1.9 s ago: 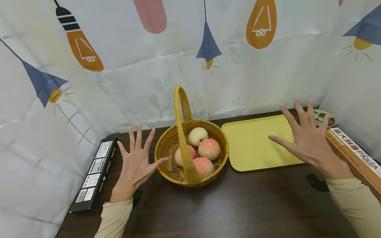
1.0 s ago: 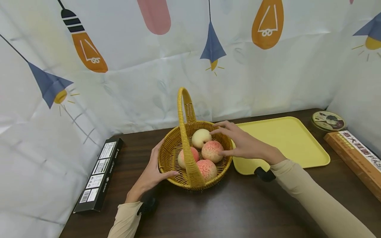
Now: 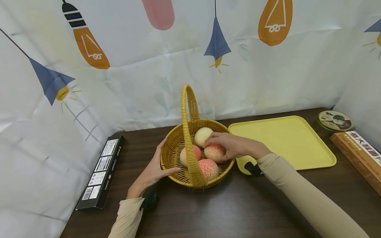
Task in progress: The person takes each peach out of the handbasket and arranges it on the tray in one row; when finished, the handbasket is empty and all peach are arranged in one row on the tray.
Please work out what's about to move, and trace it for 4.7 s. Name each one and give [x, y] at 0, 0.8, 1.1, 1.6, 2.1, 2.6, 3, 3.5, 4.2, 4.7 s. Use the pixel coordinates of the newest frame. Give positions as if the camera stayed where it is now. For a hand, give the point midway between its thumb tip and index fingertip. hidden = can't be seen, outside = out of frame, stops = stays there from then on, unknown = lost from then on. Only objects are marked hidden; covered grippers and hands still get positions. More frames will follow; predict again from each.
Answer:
pink speckled peach: [215, 152] [219, 143] [242, 120] [246, 130] [243, 133] stops
right hand: [204, 156] [209, 148] [231, 125] [236, 133] [234, 136] [233, 136] [233, 131] [235, 131] [200, 160] [195, 177]

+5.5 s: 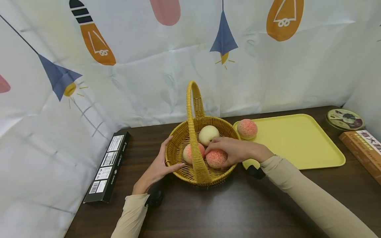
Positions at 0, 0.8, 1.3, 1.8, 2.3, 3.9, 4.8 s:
pink speckled peach: [217, 157] [256, 130] [274, 126] [268, 128] stops
red-blushed peach: [194, 153] [194, 153] [194, 153] [194, 153] [194, 153] hidden [191, 161]
right hand: [208, 164] [247, 134] [264, 127] [260, 128] [259, 127] unknown

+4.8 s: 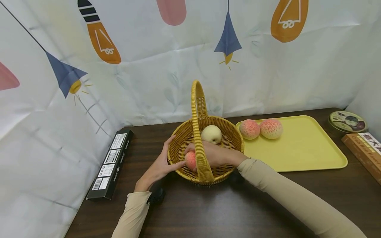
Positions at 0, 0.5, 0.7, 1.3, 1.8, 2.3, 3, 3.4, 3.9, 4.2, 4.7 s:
red-blushed peach: [194, 160] [219, 138] [250, 120] [297, 119] [294, 129] stops
pale yellow peach with pink tip: [211, 135] [211, 135] [211, 135] [211, 135] [211, 135] [211, 135] [211, 135] [211, 135] [211, 136] [212, 140] [208, 142]
right hand: [181, 164] [207, 140] [238, 121] [288, 115] [287, 124] [288, 125] [275, 116] [218, 127] [203, 135] [203, 136] [201, 140]

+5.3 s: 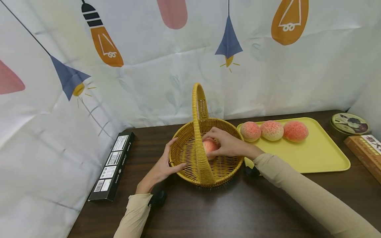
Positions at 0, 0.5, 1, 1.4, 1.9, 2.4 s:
pale yellow peach with pink tip: [209, 148] [209, 153] [261, 130] [328, 119] [322, 131] [320, 130]
right hand: [198, 151] [198, 158] [255, 135] [319, 119] [315, 133] [312, 132]

